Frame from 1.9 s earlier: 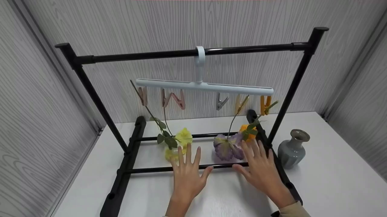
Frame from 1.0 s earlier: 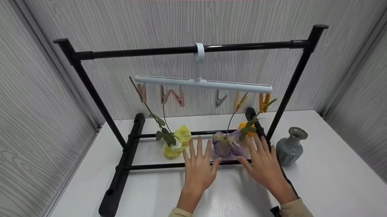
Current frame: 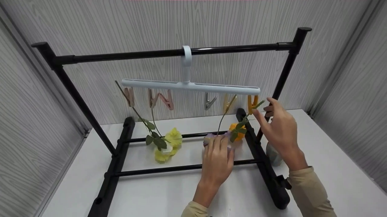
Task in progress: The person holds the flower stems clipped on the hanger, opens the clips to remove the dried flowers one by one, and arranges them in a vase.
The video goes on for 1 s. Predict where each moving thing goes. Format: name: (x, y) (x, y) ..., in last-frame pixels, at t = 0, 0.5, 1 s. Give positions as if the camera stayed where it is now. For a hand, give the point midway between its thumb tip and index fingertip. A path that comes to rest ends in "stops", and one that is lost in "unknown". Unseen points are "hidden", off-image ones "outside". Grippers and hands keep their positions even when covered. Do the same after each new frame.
left hand: (229, 140) (232, 135) (238, 129)
right hand: (258, 103) (250, 95) (250, 94)

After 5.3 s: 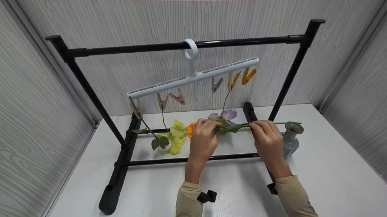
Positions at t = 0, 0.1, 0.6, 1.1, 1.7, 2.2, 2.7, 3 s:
orange rose with leafy stem: (195, 130) (201, 128) (212, 123) (249, 111) (299, 88) (342, 78) (360, 95) (339, 90)
purple flower: (223, 118) (223, 118) (223, 118) (223, 118) (223, 118) (223, 118) (226, 126) (227, 131)
left hand: (218, 124) (218, 124) (210, 117) (220, 129) (217, 129) (218, 131) (214, 131) (212, 127)
right hand: (249, 121) (252, 121) (269, 117) (284, 114) (296, 113) (305, 115) (302, 118) (302, 120)

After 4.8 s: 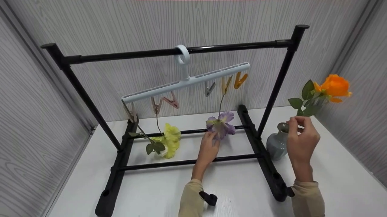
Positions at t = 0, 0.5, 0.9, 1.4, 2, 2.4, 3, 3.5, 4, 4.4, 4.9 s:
purple flower: (221, 124) (226, 135) (230, 141) (234, 146) (232, 150) (227, 156) (214, 150) (214, 149) (213, 150) (212, 153) (214, 151)
pale yellow clip: (226, 85) (226, 85) (226, 85) (230, 94) (230, 94) (232, 92) (224, 84) stops
left hand: (216, 133) (216, 133) (220, 133) (227, 137) (228, 134) (227, 136) (215, 128) (216, 127) (213, 128) (213, 130) (216, 135)
right hand: (289, 115) (250, 103) (231, 94) (225, 92) (227, 94) (228, 94) (226, 99) (225, 106) (235, 109) (226, 120) (232, 120)

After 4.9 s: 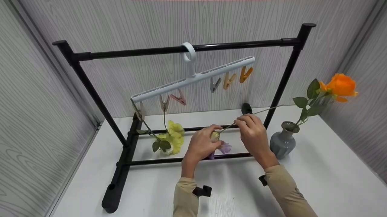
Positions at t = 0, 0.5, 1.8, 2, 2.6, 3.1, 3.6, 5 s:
purple flower: (218, 148) (214, 145) (210, 120) (212, 121) (218, 117) (235, 109) (278, 92) (300, 109)
yellow flower: (173, 137) (173, 137) (173, 137) (173, 137) (173, 137) (173, 137) (174, 134) (176, 145)
left hand: (220, 132) (216, 135) (210, 120) (209, 120) (203, 115) (176, 114) (168, 118) (165, 122)
right hand: (236, 118) (238, 116) (243, 113) (245, 113) (250, 112) (262, 109) (277, 110) (289, 126)

